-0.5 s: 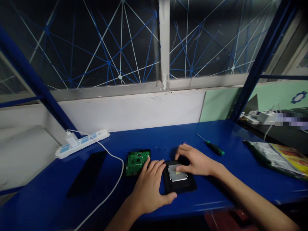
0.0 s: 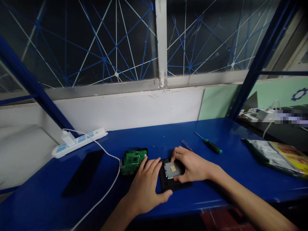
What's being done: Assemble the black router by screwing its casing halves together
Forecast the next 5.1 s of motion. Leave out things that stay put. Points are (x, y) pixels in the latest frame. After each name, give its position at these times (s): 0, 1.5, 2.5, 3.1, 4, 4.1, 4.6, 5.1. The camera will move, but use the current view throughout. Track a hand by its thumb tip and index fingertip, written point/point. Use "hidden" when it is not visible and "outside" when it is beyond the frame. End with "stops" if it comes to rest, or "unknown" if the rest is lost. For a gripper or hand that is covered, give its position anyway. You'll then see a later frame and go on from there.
silver metal plate with yellow pad: (173, 169) (170, 156) (169, 155) stops
left hand: (169, 192)/(164, 165) (164, 161)/(165, 150) (164, 162)/(163, 149) (176, 164)/(168, 149) (168, 161)/(165, 149) (167, 161)/(165, 150) (168, 162)/(166, 149) (167, 160)/(165, 148)
right hand: (178, 181)/(173, 164) (174, 163)/(171, 149) (173, 164)/(171, 148) (172, 182)/(167, 149) (173, 161)/(170, 146) (174, 160)/(171, 146) (173, 162)/(170, 148) (174, 161)/(170, 145)

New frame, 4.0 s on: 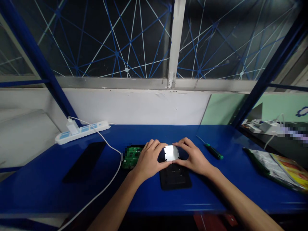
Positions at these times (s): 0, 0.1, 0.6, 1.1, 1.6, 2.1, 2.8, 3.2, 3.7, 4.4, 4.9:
silver metal plate with yellow pad: (171, 153) (172, 153) (171, 154) (170, 153) (169, 155) (170, 153) (171, 154) (170, 153) (170, 156) (174, 165) (174, 169)
left hand: (169, 160)/(167, 148) (169, 159)/(167, 148) (169, 161)/(169, 148) (168, 159)/(168, 146) (168, 161)/(167, 150) (175, 163)/(170, 146) (172, 163)/(170, 148) (168, 160)/(167, 147) (168, 163)/(168, 149) (173, 174)/(172, 159) (176, 180)/(170, 166)
right hand: (175, 160)/(173, 146) (175, 160)/(173, 145) (175, 162)/(173, 147) (175, 161)/(173, 144) (174, 166)/(172, 148) (171, 172)/(169, 146) (175, 161)/(173, 147) (176, 160)/(174, 145) (175, 164)/(173, 149) (180, 145)/(179, 143) (182, 143)/(183, 144)

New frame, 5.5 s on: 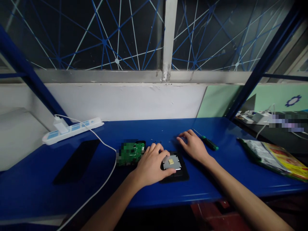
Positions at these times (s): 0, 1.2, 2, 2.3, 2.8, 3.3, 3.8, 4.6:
small screwdriver with red and clear handle: (179, 139) (179, 133) (172, 136) (178, 137) (183, 139) (183, 140) (183, 141) (182, 143)
left hand: (174, 172)/(169, 159) (150, 139)/(155, 138) (155, 143)/(159, 140) (165, 152)/(168, 144) (178, 171)/(174, 152) (178, 172)/(175, 154) (178, 172)/(175, 155) (179, 174)/(178, 161)
right hand: (178, 137)/(179, 137) (184, 130)/(187, 125) (178, 133)/(181, 130) (183, 129)/(184, 122) (185, 129)/(184, 124) (185, 131)/(183, 125) stops

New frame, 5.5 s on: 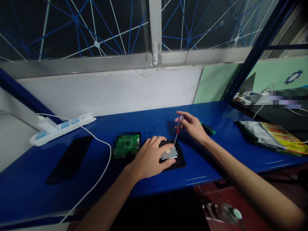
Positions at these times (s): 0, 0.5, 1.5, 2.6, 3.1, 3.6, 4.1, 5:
left hand: (172, 160)/(174, 147) (173, 160)/(173, 148) (171, 158)/(174, 145) (171, 157)/(173, 148) (170, 156)/(173, 147) (169, 156)/(173, 148) (169, 155)/(170, 146) (172, 168)/(160, 144)

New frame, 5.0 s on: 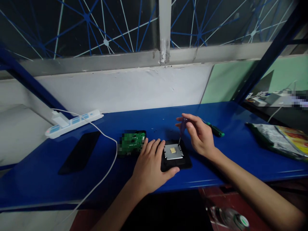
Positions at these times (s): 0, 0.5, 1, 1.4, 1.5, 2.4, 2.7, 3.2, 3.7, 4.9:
right hand: (188, 125)/(182, 115) (182, 128)/(181, 118) (180, 129)/(180, 118) (189, 125)/(182, 111) (190, 124)/(186, 108) (181, 127)/(180, 118) (189, 125)/(182, 110) (180, 128)/(179, 117) (180, 127)/(180, 117) (186, 125)/(182, 112)

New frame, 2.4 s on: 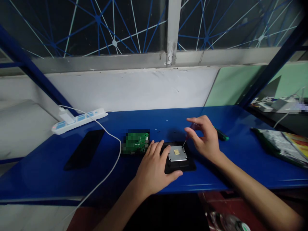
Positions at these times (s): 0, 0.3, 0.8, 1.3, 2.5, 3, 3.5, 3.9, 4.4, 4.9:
small screwdriver with red and clear handle: (188, 135) (187, 132) (188, 134) (188, 135) (186, 134) (186, 134) (186, 135) (186, 136) (185, 136) (168, 125)
right hand: (186, 129)/(186, 119) (195, 127)/(189, 112) (186, 130)/(185, 119) (186, 129)/(186, 118) (191, 127)/(189, 114) (194, 127)/(186, 116) (188, 128)/(185, 119) (187, 129)/(185, 121) (187, 132)/(185, 122) (173, 123)/(176, 117)

